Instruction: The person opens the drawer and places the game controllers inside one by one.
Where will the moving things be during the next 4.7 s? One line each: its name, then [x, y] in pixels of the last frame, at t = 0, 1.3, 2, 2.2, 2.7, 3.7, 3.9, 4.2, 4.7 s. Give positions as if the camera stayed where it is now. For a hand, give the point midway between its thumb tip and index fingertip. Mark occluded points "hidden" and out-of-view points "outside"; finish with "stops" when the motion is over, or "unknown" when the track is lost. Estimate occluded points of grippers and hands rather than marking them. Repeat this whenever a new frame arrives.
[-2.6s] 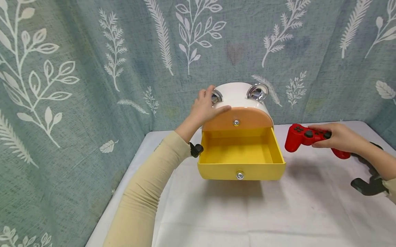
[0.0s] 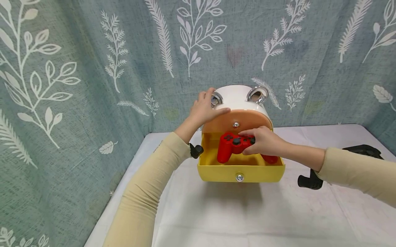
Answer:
right hand: [233, 143] [228, 150] [228, 150] [229, 151] [233, 153] [230, 187] [229, 184] [229, 181] [229, 179]

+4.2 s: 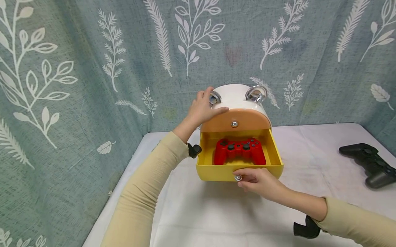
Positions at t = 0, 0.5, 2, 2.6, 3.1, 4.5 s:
yellow drawer: [239, 162] [239, 160] [236, 141] stops
right hand: [228, 180] [228, 178] [224, 145] [224, 143] stops

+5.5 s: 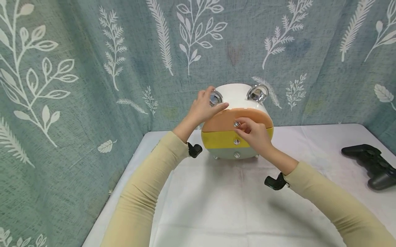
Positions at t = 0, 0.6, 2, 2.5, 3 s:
orange drawer: [237, 121] [237, 121] [240, 131] [241, 137] [241, 140]
right hand: [227, 126] [226, 124] [231, 144] [231, 156] [231, 165]

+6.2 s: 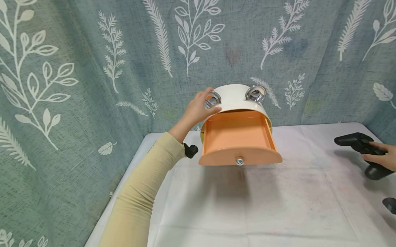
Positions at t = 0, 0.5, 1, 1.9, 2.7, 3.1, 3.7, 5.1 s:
black game controller: hidden hidden [343, 124] [281, 119] [246, 124] [238, 130] [236, 130] [231, 126]

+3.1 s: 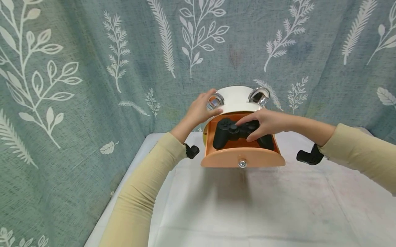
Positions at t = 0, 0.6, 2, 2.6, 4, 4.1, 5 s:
orange drawer: [243, 143] [243, 143] [243, 143] [243, 143] [241, 138] [241, 136] [239, 126]
right hand: [233, 132] [229, 133] [246, 147] [236, 168] [231, 153] [230, 150] [228, 130]

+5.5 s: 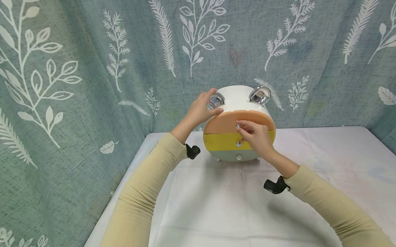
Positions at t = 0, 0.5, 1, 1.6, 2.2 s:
right hand: [229, 127] [230, 126] [233, 127] [231, 146] [228, 142]

